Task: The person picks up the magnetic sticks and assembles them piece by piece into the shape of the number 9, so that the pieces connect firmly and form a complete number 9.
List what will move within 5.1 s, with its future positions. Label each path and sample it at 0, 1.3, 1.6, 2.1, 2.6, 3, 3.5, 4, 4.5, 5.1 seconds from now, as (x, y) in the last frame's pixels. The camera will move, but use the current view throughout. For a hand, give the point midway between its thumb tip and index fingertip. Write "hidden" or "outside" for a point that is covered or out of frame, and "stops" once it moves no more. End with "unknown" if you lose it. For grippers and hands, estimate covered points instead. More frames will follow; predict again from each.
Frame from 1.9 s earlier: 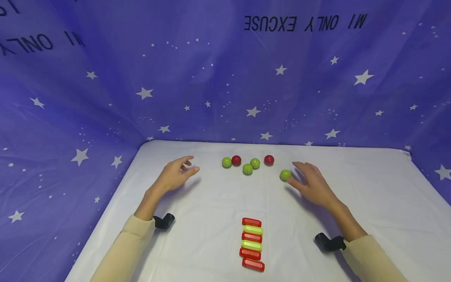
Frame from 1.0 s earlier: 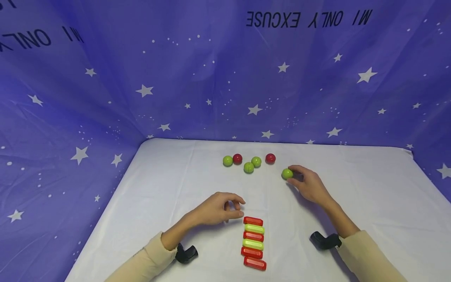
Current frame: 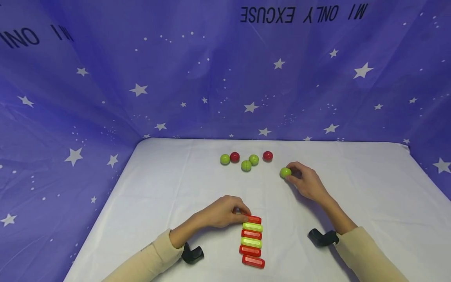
green magnetic ball: (285, 173) (270, 185) (268, 191) stops
red magnetic stick: (252, 219) (252, 220) (252, 220) (251, 219) (251, 220) (250, 217) (249, 203) (250, 194) (256, 190) (256, 190)
left hand: (248, 220) (248, 220) (248, 220) (248, 220) (248, 221) (247, 218) (246, 206) (248, 196) (253, 191) (252, 191)
right hand: (287, 173) (271, 186) (269, 192) stops

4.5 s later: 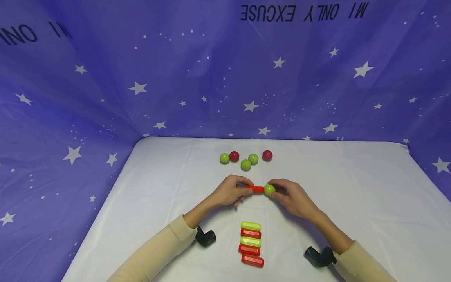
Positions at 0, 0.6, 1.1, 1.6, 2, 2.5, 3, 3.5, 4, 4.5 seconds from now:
green magnetic ball: (224, 158) (224, 158) (224, 158) (224, 158) (224, 158) (224, 157) (224, 158) (224, 158) (221, 165) (230, 179)
left hand: (253, 191) (252, 190) (249, 190) (238, 171) (225, 152) (225, 155) (225, 156) (223, 157) (223, 164) (231, 179)

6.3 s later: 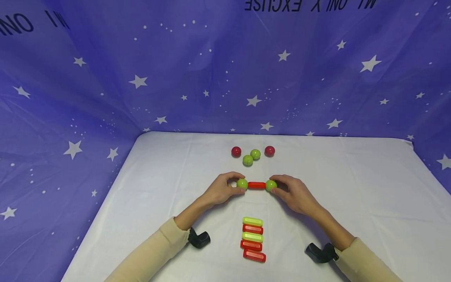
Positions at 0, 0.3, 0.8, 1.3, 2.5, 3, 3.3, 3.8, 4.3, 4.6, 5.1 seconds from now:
yellow-green magnetic stick: (252, 222) (252, 222) (252, 222) (252, 222) (252, 222) (253, 222) (249, 217) (238, 211) (238, 211) (239, 207) (237, 204)
left hand: (244, 185) (244, 185) (244, 185) (243, 185) (248, 216) (250, 220) (246, 216) (235, 211) (239, 214) (240, 208) (238, 201)

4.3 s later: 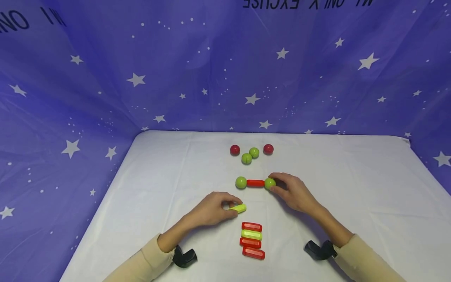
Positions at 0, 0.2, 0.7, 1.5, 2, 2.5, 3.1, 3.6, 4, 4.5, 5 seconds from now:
yellow-green magnetic stick: (237, 209) (238, 205) (236, 202) (237, 202) (241, 201) (241, 198) (241, 196) (241, 196) (240, 195) stops
left hand: (238, 212) (239, 206) (237, 199) (238, 199) (239, 197) (239, 195) stops

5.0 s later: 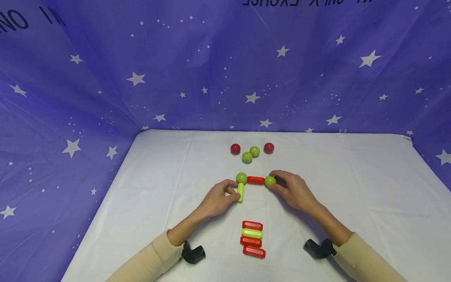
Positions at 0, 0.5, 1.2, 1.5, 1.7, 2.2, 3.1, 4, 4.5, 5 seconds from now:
red magnetic ball: (235, 149) (235, 149) (235, 149) (235, 149) (235, 149) (235, 149) (235, 150) (230, 156) (229, 165) (230, 179)
left hand: (238, 192) (236, 191) (230, 172) (229, 161) (230, 156) (235, 148) (234, 150) (228, 155) (229, 166) (232, 179)

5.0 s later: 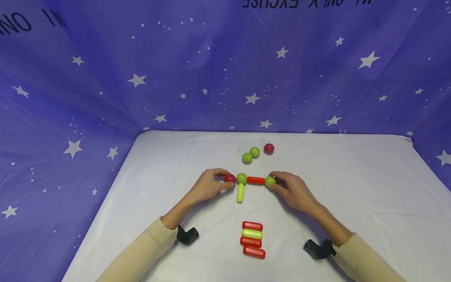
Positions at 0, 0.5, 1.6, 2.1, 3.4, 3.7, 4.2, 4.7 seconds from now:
red magnetic ball: (230, 179) (234, 194) (238, 208) stops
left hand: (232, 180) (236, 197) (239, 209) (242, 210) (243, 212) (243, 212) (244, 209) (244, 208)

